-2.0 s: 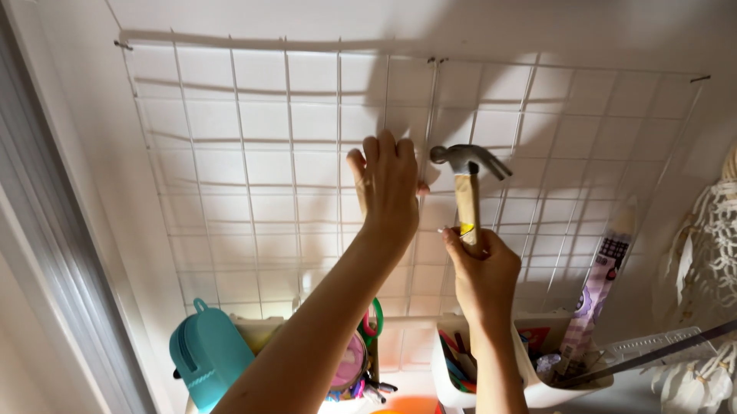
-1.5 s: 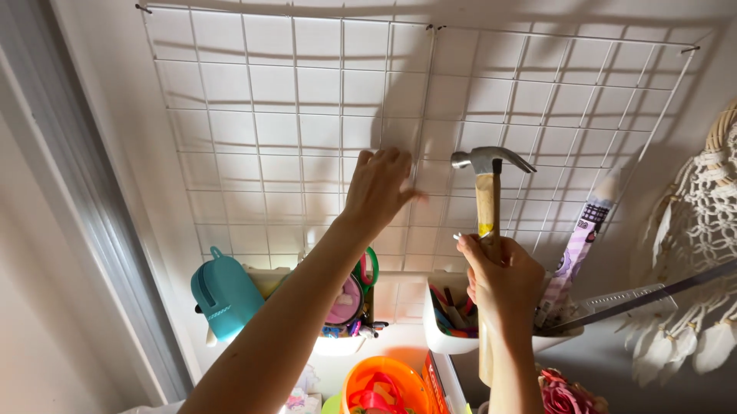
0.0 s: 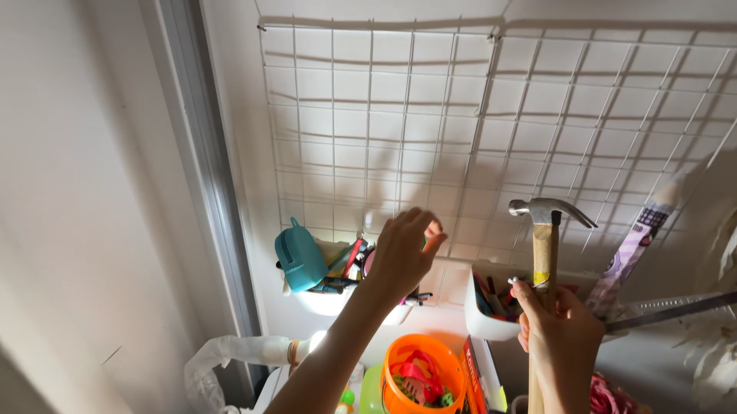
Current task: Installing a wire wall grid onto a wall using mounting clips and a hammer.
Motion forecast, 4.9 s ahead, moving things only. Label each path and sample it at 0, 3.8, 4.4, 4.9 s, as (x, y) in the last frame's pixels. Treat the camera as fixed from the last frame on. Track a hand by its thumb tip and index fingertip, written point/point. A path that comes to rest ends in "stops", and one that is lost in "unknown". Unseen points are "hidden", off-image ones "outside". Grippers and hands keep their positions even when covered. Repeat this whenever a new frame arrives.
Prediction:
claw hammer with wooden handle: (544, 270) (485, 251) (395, 185) (378, 190)
small white mounting clip: (512, 281) (251, 106) stops
left hand: (441, 237)/(433, 231) (252, 110)/(252, 112) (253, 111)/(255, 113) (252, 113)/(250, 106)
right hand: (518, 283)/(521, 299) (488, 253)/(490, 244) (386, 211)/(393, 193) (368, 214)/(378, 199)

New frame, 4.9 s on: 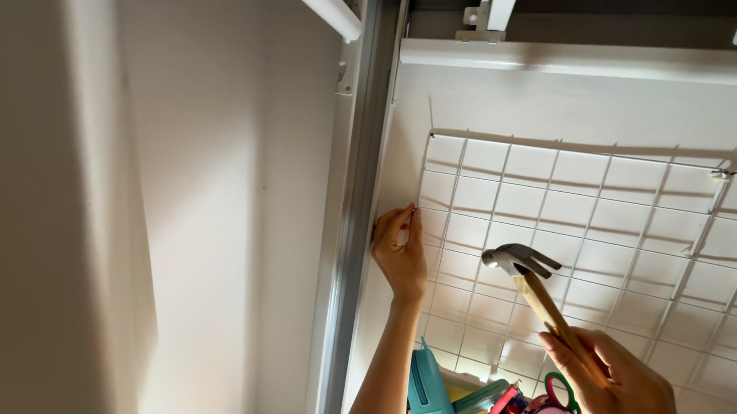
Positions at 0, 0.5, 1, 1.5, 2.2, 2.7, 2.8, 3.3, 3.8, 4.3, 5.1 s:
claw hammer with wooden handle: (556, 323) (560, 327) (526, 295) (521, 292) (473, 258) (470, 256) (469, 257) (469, 249) (470, 243) (476, 242) (476, 241)
left hand: (417, 215)/(415, 208) (403, 206)/(415, 199) (410, 200)/(412, 197) (410, 203)/(413, 199) (415, 208)/(386, 180) stops
right hand: (545, 351)/(552, 333) (557, 360)/(563, 340) (512, 313)/(526, 312) (509, 305)/(519, 309) (465, 266)/(469, 256) (462, 264)/(468, 258) (459, 267)/(466, 256) (462, 259)/(468, 261) (462, 257)/(471, 260) (471, 253)/(483, 254) (472, 254)/(481, 253)

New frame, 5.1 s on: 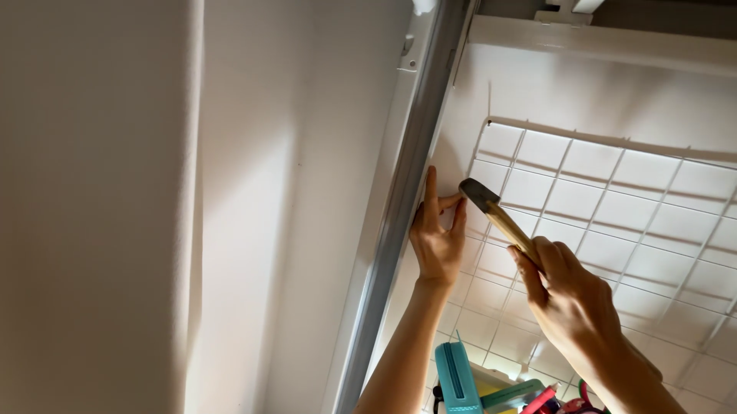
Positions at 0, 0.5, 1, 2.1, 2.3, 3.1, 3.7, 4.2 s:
right hand: (521, 259)/(530, 258) (522, 263)/(532, 266) (519, 256)/(534, 261) (520, 262)/(536, 265) (519, 258)/(535, 263) (521, 260)/(539, 270) (522, 260)/(536, 264) (526, 267)/(543, 276)

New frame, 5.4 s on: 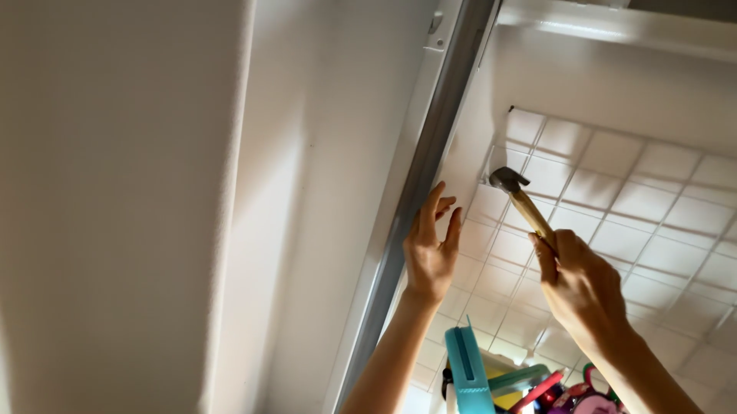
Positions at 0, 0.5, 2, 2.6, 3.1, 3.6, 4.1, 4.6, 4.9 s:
claw hammer with wooden handle: (541, 228) (546, 236) outside hidden outside outside outside outside outside
left hand: (459, 213)/(442, 185) (460, 217)/(449, 194) outside outside outside outside unknown
right hand: (535, 245)/(553, 256) (541, 252)/(551, 256) outside unknown

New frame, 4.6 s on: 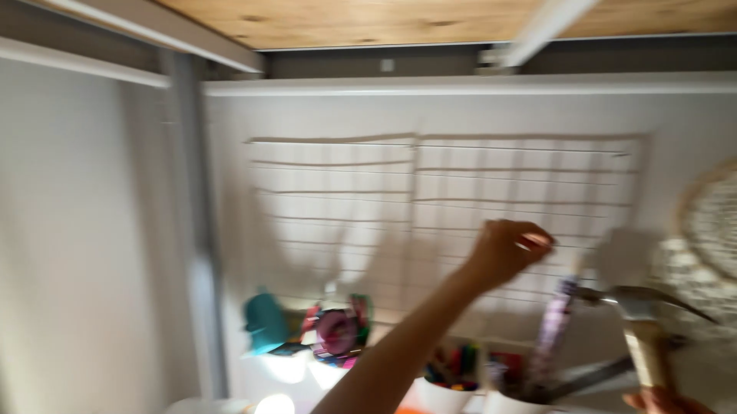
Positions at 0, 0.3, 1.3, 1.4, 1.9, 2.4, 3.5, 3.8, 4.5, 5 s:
claw hammer with wooden handle: (684, 409) (704, 379) (688, 287) (684, 282) (655, 269) (629, 252) (616, 256) stops
small white mounting clip: (554, 243) (577, 209) (598, 207) (594, 209) (590, 204) (585, 203) stops
left hand: (551, 249)/(552, 241) (574, 206)/(573, 204) (597, 205)/(593, 204) (595, 203)/(590, 203) (586, 204)/(588, 203) (583, 203)/(581, 201) stops

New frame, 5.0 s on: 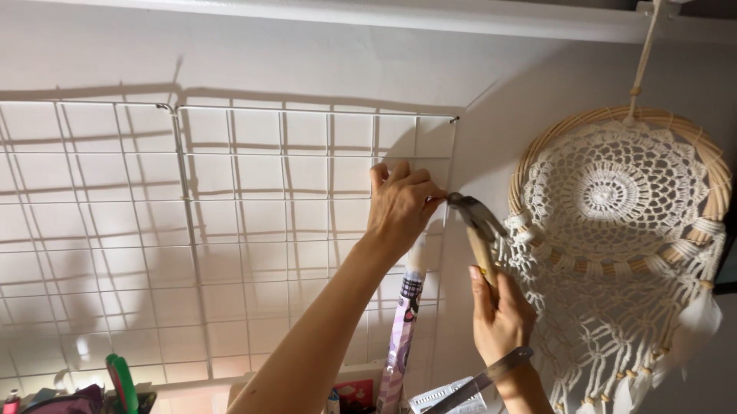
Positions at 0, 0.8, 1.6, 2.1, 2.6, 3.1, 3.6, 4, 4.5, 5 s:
left hand: (442, 196)/(441, 195) (440, 197)/(435, 199) (445, 200)/(442, 195) (430, 212)/(438, 198) (457, 184)/(451, 174) (455, 184)/(458, 172) (438, 193)/(439, 194) stops
right hand: (477, 272)/(482, 274) (472, 268)/(475, 287) (470, 266)/(472, 281) (470, 268)/(473, 283) (470, 268)/(471, 276) (469, 267)/(473, 269) (468, 270)/(469, 265) (465, 269)/(467, 269) stops

